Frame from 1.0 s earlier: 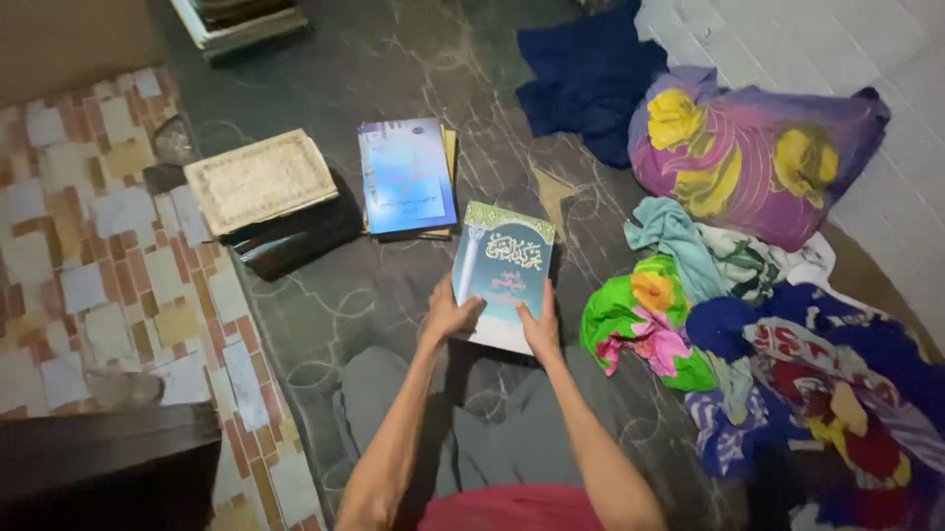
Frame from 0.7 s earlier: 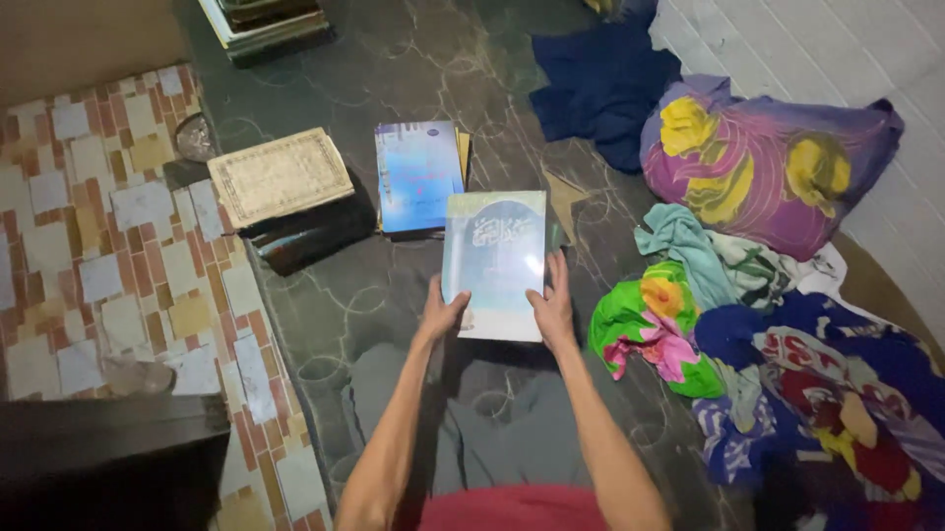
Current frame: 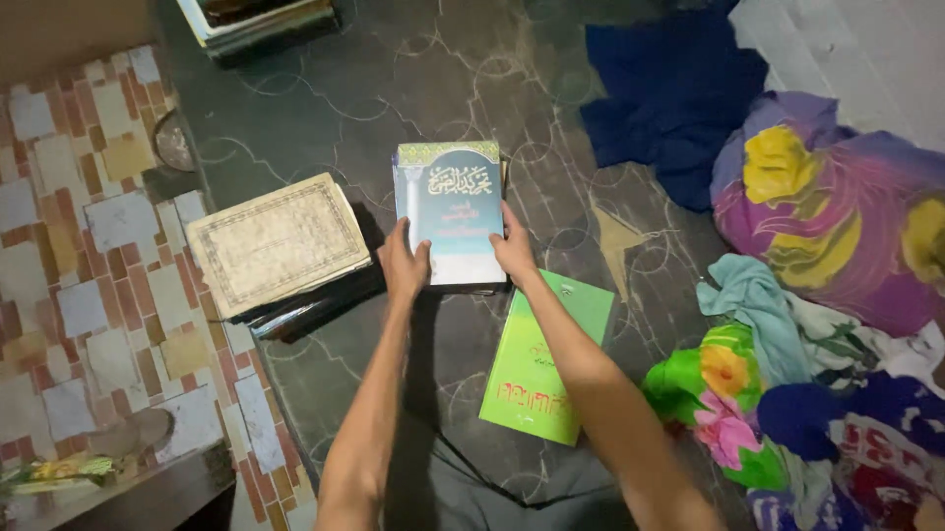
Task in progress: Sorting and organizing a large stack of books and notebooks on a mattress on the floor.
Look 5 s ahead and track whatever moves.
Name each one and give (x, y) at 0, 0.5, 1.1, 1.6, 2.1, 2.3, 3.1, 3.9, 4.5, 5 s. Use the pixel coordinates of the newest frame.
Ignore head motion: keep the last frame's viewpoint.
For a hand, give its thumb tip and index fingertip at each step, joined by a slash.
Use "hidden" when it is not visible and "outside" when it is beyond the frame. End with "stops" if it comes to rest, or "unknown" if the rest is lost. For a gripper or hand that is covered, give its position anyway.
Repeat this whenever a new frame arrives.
teal and white book with Arabic title: (450, 214) (437, 197) stops
green book with red title: (546, 357) (546, 357) (552, 372) (521, 286) (444, 173) (441, 169) (550, 342) (540, 349) (534, 332) (537, 362)
left hand: (427, 244)/(402, 217) (468, 305)/(440, 280) (523, 397)/(487, 362) (467, 295)/(447, 278) (408, 204)/(391, 196) (402, 204)/(386, 194) (495, 335)/(480, 317) (476, 371)/(435, 355) (515, 388)/(495, 385) (490, 369)/(453, 361)
right hand: (491, 237)/(502, 200) (538, 278)/(554, 246) (583, 411)/(606, 378) (565, 316)/(586, 275) (496, 213)/(505, 190) (517, 223)/(522, 202) (570, 366)/(580, 342) (556, 278)/(575, 245) (550, 264)/(563, 248) (575, 301)/(590, 282)

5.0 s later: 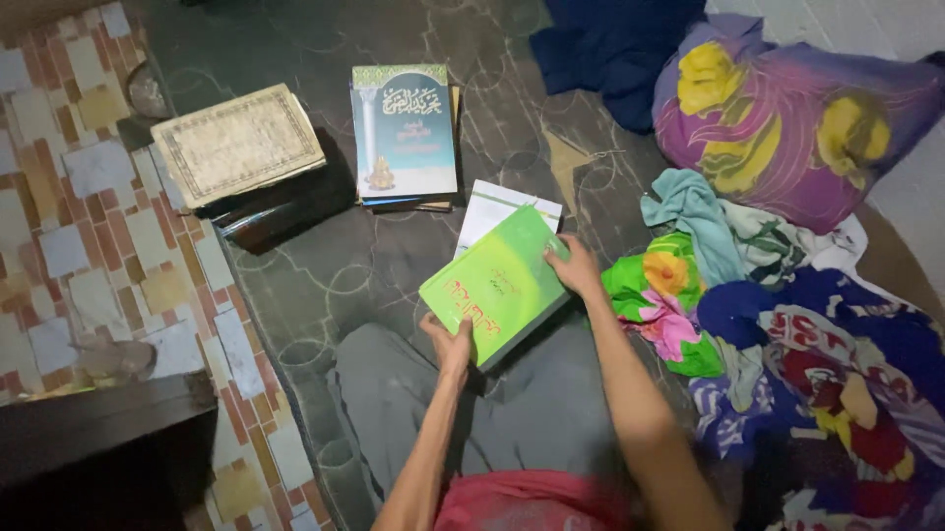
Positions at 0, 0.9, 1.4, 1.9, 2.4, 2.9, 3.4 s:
teal and white book with Arabic title: (405, 131) (405, 131) (402, 128) (404, 137) (400, 129) (508, 255) (496, 255)
green book with red title: (499, 286) (528, 215) (502, 232) (502, 232) (502, 232) (502, 232) hidden
left hand: (468, 316)/(433, 311) (518, 207)/(523, 177) (398, 175)/(382, 203) (400, 185)/(367, 203) (384, 174)/(361, 173) (488, 306)/(468, 293) (459, 269)/(424, 254)
right hand: (545, 251)/(559, 234) (500, 323)/(487, 324) (509, 313)/(488, 322) (521, 341)/(501, 338) (518, 296)/(509, 285) (535, 280)/(535, 269) (520, 284)/(539, 257)

